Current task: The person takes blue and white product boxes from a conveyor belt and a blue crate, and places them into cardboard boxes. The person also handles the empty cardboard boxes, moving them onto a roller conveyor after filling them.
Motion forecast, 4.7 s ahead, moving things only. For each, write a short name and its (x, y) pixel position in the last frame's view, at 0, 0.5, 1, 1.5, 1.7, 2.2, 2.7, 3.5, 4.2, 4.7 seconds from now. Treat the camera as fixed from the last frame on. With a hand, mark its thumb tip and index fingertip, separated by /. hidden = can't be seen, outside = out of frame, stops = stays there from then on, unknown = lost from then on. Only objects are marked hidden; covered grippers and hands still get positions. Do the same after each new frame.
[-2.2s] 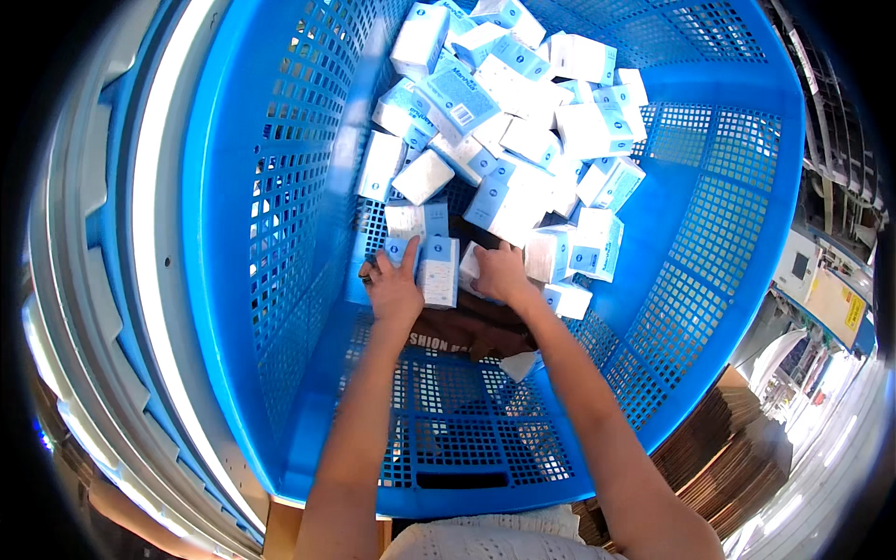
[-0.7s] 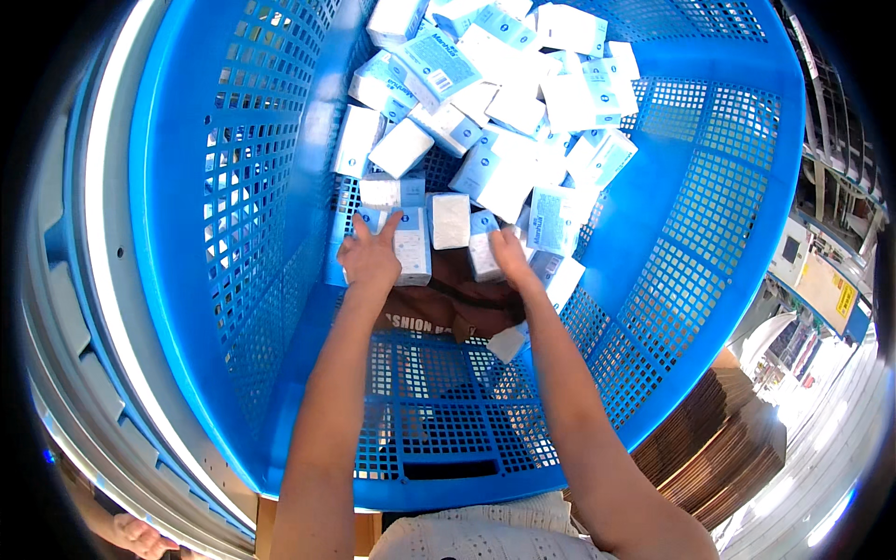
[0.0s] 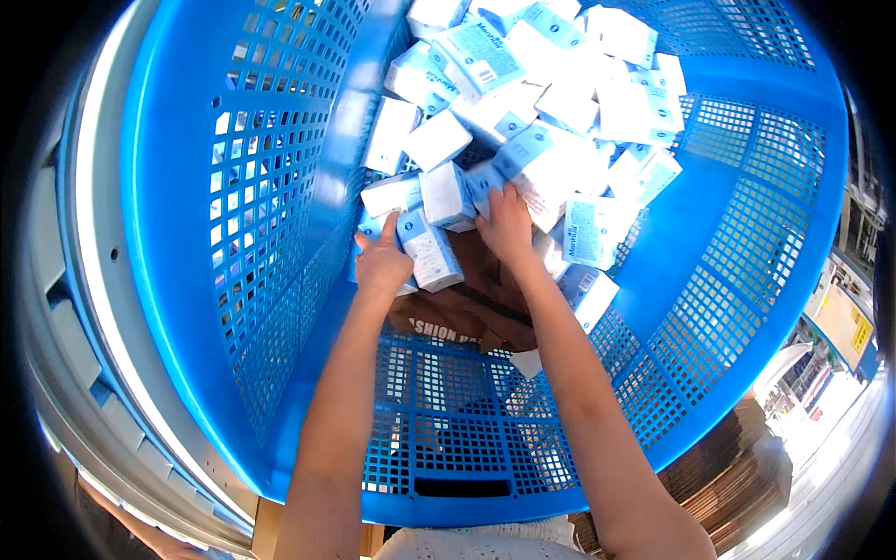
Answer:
bunch of four blue and white packs: (437, 228) (424, 237) outside (346, 537) (362, 483) (365, 451) (358, 450) (384, 415) (349, 482) (349, 482)
single blue and white pack: hidden hidden hidden (207, 469) (207, 469) (207, 469) (232, 516) (344, 469) (357, 455) (339, 521)
brown cardboard box: (308, 532) (308, 532) (308, 532) (308, 532) (308, 532) (308, 532) (308, 532) (308, 532) (353, 493) (334, 524)
left hand: (396, 259)/(388, 210) (390, 263)/(371, 226) outside (341, 538)/(317, 527) (354, 487)/(334, 469) (382, 469)/(366, 457) (233, 528)/(226, 529) (358, 482)/(327, 475) (379, 471)/(363, 456) (269, 545)/(260, 540)
right hand: (483, 216)/(492, 198) (467, 212)/(472, 193) (618, 465)/(695, 412) (350, 530)/(338, 516) (361, 465)/(354, 438) (406, 417)/(409, 408) (396, 455)/(397, 447) (382, 437)/(378, 433) (370, 462)/(364, 456) (274, 541)/(270, 535)

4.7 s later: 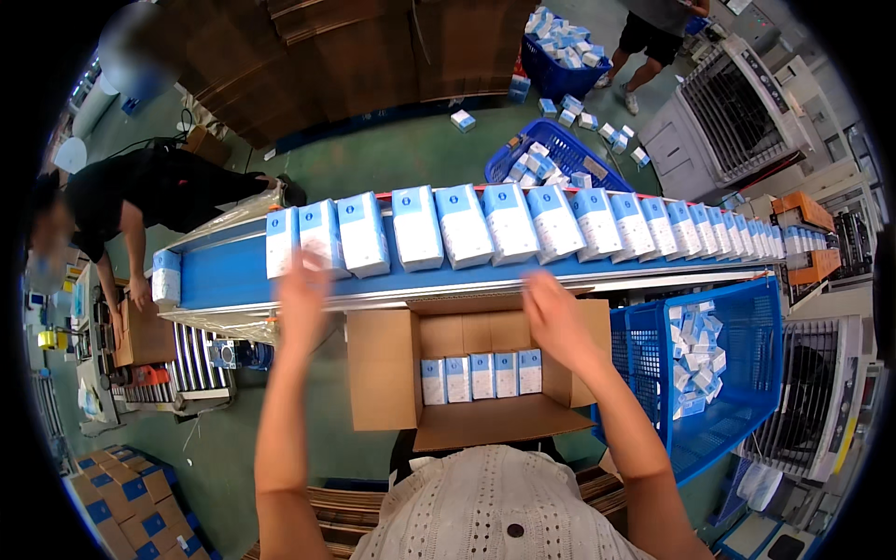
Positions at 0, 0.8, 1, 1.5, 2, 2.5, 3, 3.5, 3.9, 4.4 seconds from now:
row of five blue and white packs: (364, 234) (495, 378) (483, 348) (469, 343) (481, 333) stops
row of five blue and white packs: (596, 224) (596, 224) (596, 224) (596, 224) (373, 223) (460, 321) (466, 386) (478, 388) (488, 382) (504, 380)
row of five blue and white packs: hidden (661, 225) (661, 225) (661, 225) (661, 225) (661, 225) (661, 225) (661, 225) (661, 225) (474, 229)
left hand: (334, 274)/(329, 256) (405, 384)/(369, 353) (444, 354)/(407, 333) (444, 368)/(435, 349) (302, 216)/(280, 220) (362, 339)/(310, 301) (453, 401)/(442, 368) (457, 394)/(454, 369) (474, 407)/(476, 399) (406, 219)/(370, 210)
right hand: (525, 299)/(527, 295) (560, 369)/(578, 339) (519, 357)/(541, 345) (518, 353)/(512, 346) (483, 204)/(506, 202) (567, 340)/(598, 298) (546, 393)/(542, 393) (529, 416)/(524, 415) (570, 388)/(567, 387) (554, 213)/(574, 209)

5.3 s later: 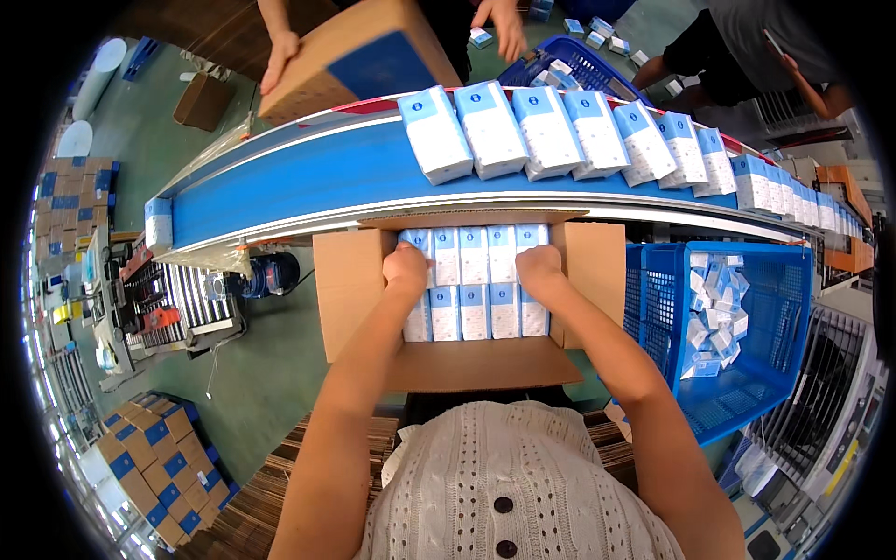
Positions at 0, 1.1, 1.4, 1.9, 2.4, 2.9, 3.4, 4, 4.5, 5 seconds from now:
row of five blue and white packs: (473, 255) (527, 254) (527, 254) (527, 254) (527, 254) (527, 254) (527, 254) hidden hidden hidden
row of five blue and white packs: (546, 133) (543, 123) (548, 304) (532, 325) stops
row of five blue and white packs: hidden (791, 194) (791, 194) (730, 170) (628, 143) (571, 134) (577, 156) (550, 261) (530, 259) (512, 262)
left hand: (426, 265)/(406, 247) (464, 113)/(402, 89) (449, 320)/(401, 280) (524, 155)/(504, 122) (500, 145)/(450, 107) (447, 132)/(401, 116) (440, 175)/(369, 135) (475, 276)/(442, 238) (528, 314)/(544, 288) (574, 363)/(578, 351)
right hand: (523, 273)/(531, 272) (609, 125)/(631, 119) (613, 329)/(639, 301) (648, 151)/(662, 153) (622, 142)/(629, 136) (650, 124)/(654, 129) (627, 175)/(656, 153) (592, 270)/(601, 270) (582, 251)/(591, 250) (581, 254)/(589, 260)

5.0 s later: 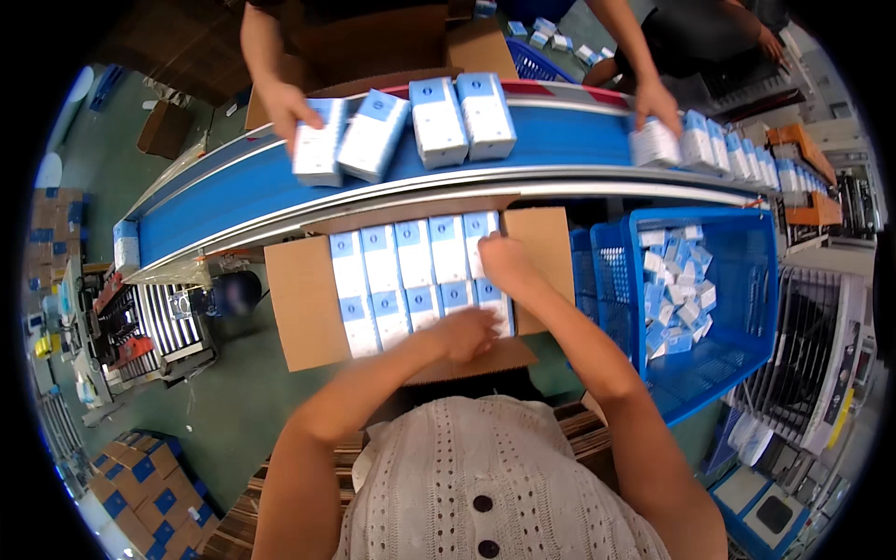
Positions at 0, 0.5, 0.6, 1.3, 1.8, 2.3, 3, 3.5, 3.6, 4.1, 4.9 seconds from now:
brown cardboard box: (420, 287) (427, 282) (432, 275) (436, 287) (372, 317) (233, 390) (129, 308) (115, 318) (114, 304) hidden hidden
left hand: (490, 346)/(496, 335) (381, 395)/(387, 340) (388, 365)/(400, 313) (353, 297)/(325, 288) (289, 311)/(301, 313) (202, 394)/(215, 390) (122, 303)/(114, 307) (126, 313)/(119, 318) (128, 300)/(120, 303) (177, 344)/(183, 327) (310, 429)/(327, 424)
right hand: (486, 239)/(497, 244) (459, 298)/(479, 297) (464, 269)/(482, 265) (494, 272)/(503, 275) (481, 261)/(471, 269) (258, 340)/(259, 353) (160, 286)/(167, 298) (133, 311)/(138, 300) (125, 304)/(131, 298) (263, 502)/(267, 501) outside

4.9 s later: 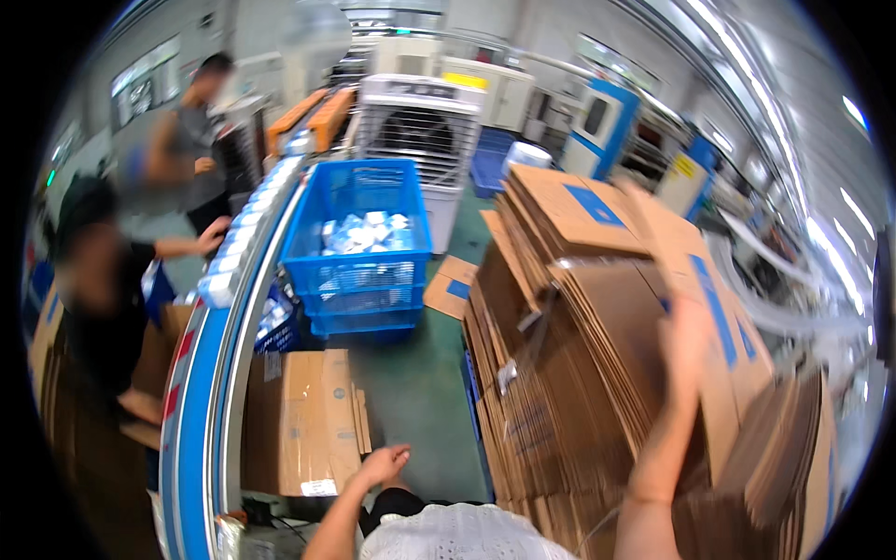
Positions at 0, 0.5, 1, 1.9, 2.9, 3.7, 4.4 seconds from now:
brown cardboard box: (700, 315) (383, 252) (270, 323) (313, 363) (290, 344) (314, 447) (297, 345)
left hand: (409, 455)/(409, 447) (315, 299)/(278, 275) (273, 347)/(252, 326) (362, 371)/(358, 372) (324, 367)/(320, 381) (311, 521)/(302, 531) (279, 416)/(283, 422)
right hand: (674, 314)/(673, 308) (493, 160)/(481, 155) (304, 294)/(306, 277) (341, 328)/(339, 322) (236, 312)/(244, 307) (283, 332)/(291, 331) (319, 404)/(311, 403)

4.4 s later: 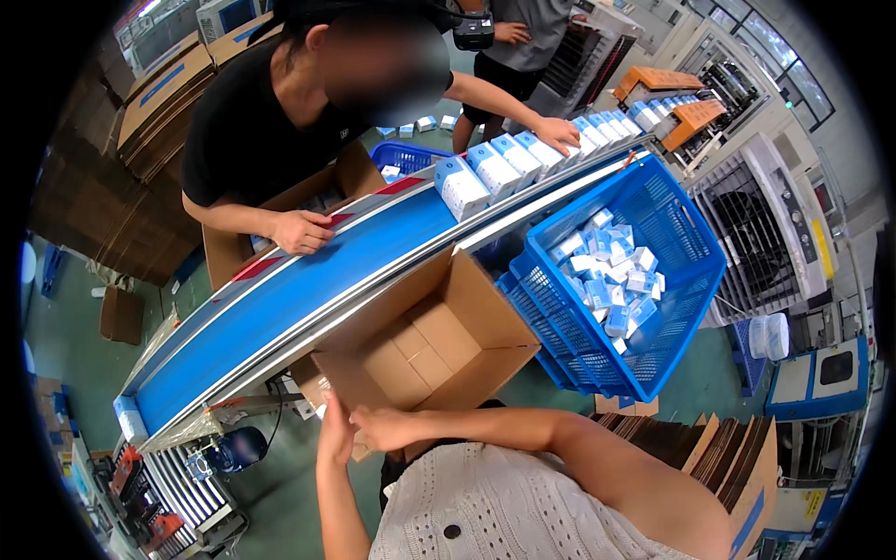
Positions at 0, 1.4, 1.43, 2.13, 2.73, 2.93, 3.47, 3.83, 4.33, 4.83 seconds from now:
brown cardboard box: (416, 350) (399, 362) (398, 361) (428, 338) (511, 262) stops
left hand: (330, 392)/(337, 382) (356, 414)/(353, 407) (356, 413)/(351, 404) (385, 382)/(365, 385) (546, 276)/(541, 271) (531, 278)/(539, 271) (534, 286)/(517, 271) (530, 278)/(515, 265) (529, 281)/(512, 271) (530, 284)/(541, 267)
right hand: (368, 438)/(366, 423) (465, 322)/(462, 315) (466, 322)/(463, 315) (484, 323)/(486, 321) (595, 312)/(595, 310) (579, 307)/(579, 305) (582, 308)/(584, 304) (572, 301)/(574, 304) (587, 306)/(590, 307) (583, 305)/(590, 304)

